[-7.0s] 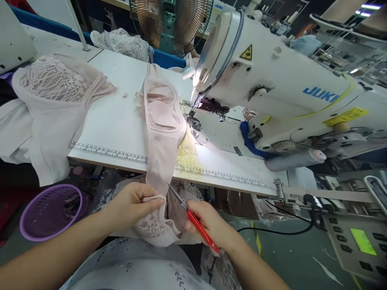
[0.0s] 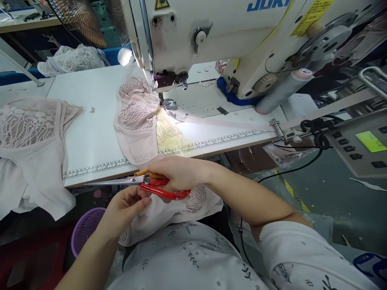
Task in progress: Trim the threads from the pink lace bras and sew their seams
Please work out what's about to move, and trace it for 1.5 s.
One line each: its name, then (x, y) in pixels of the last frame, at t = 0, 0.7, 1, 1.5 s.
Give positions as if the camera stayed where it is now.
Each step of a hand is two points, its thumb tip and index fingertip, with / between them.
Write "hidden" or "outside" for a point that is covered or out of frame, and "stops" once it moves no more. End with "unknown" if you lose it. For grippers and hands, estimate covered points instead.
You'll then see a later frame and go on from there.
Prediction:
red and orange scissors: (148, 183) (189, 214) (184, 216) (188, 207)
pink lace bra: (166, 209) (151, 214) (153, 215) (160, 221)
left hand: (149, 198)/(146, 201) (149, 199)/(152, 205) (154, 199)/(149, 211) (161, 214)/(163, 204)
right hand: (161, 189)/(164, 181) (185, 236)/(200, 217) (175, 233)/(191, 219) (170, 223)/(182, 207)

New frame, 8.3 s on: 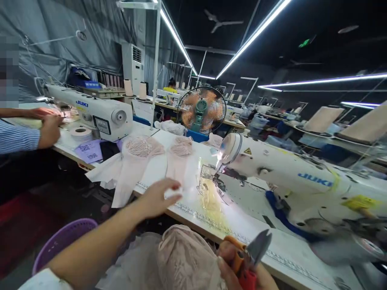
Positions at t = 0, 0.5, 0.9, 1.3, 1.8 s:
red and orange scissors: outside (242, 280) (257, 286) (254, 289) (256, 274)
pink lace bra: outside (190, 257) (226, 283) (223, 278) (224, 278)
left hand: (176, 199)/(176, 189) (174, 192)/(175, 183) (227, 266)/(220, 269) (230, 255)/(220, 261) (233, 262)/(224, 268)

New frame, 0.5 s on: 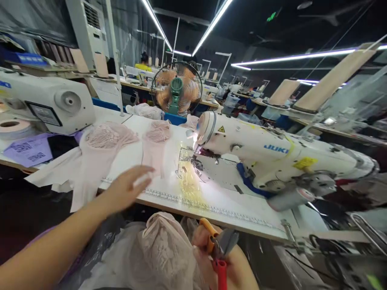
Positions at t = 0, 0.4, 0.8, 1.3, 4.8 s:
red and orange scissors: (218, 248) (231, 246) (228, 248) (229, 234) (237, 181)
pink lace bra: (166, 250) (192, 276) (193, 271) (194, 277) hidden
left hand: (148, 184)/(151, 173) (203, 246)/(197, 249) (206, 235)/(197, 243) (208, 240)/(201, 247) unknown
right hand: (194, 251)/(198, 251) (205, 241)/(216, 240) (217, 257)/(214, 245) (209, 235)/(213, 229) unknown

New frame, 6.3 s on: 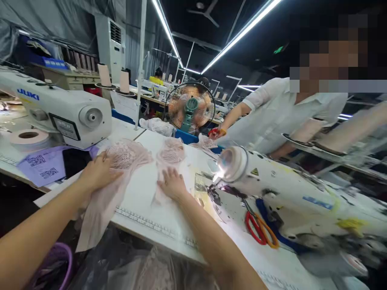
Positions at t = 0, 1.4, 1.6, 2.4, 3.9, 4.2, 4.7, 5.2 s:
pink lace bra: (171, 161) (170, 207) (168, 213) (171, 223) (214, 241) (216, 239) (180, 201) (177, 220)
left hand: (120, 173)/(114, 157) (165, 195)/(158, 192) (153, 200)/(144, 194) unknown
right hand: (162, 181)/(166, 171) (189, 207)/(188, 195) (191, 217)/(190, 201) (196, 227)/(203, 231) (235, 238)/(234, 240) (242, 235)/(242, 239) (201, 226)/(200, 233) (192, 256)/(188, 258)

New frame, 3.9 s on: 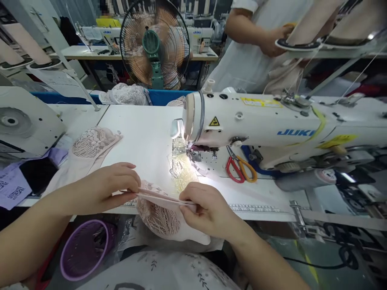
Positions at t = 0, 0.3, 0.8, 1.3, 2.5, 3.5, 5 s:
pink lace bra: (164, 216) (162, 217) (138, 183) (150, 196) (148, 172) (150, 178) (151, 179)
left hand: (134, 193)/(138, 198) (128, 190)/(132, 191) (109, 204)/(118, 205) (129, 236)/(128, 229) (156, 208)/(158, 190) (148, 209)/(158, 204) (120, 198)/(125, 188)
right hand: (185, 207)/(183, 210) (187, 206)/(186, 211) (164, 199)/(165, 204) (168, 219)/(165, 221) (158, 199)/(156, 200) (163, 202)/(159, 202) (167, 213)/(158, 206)

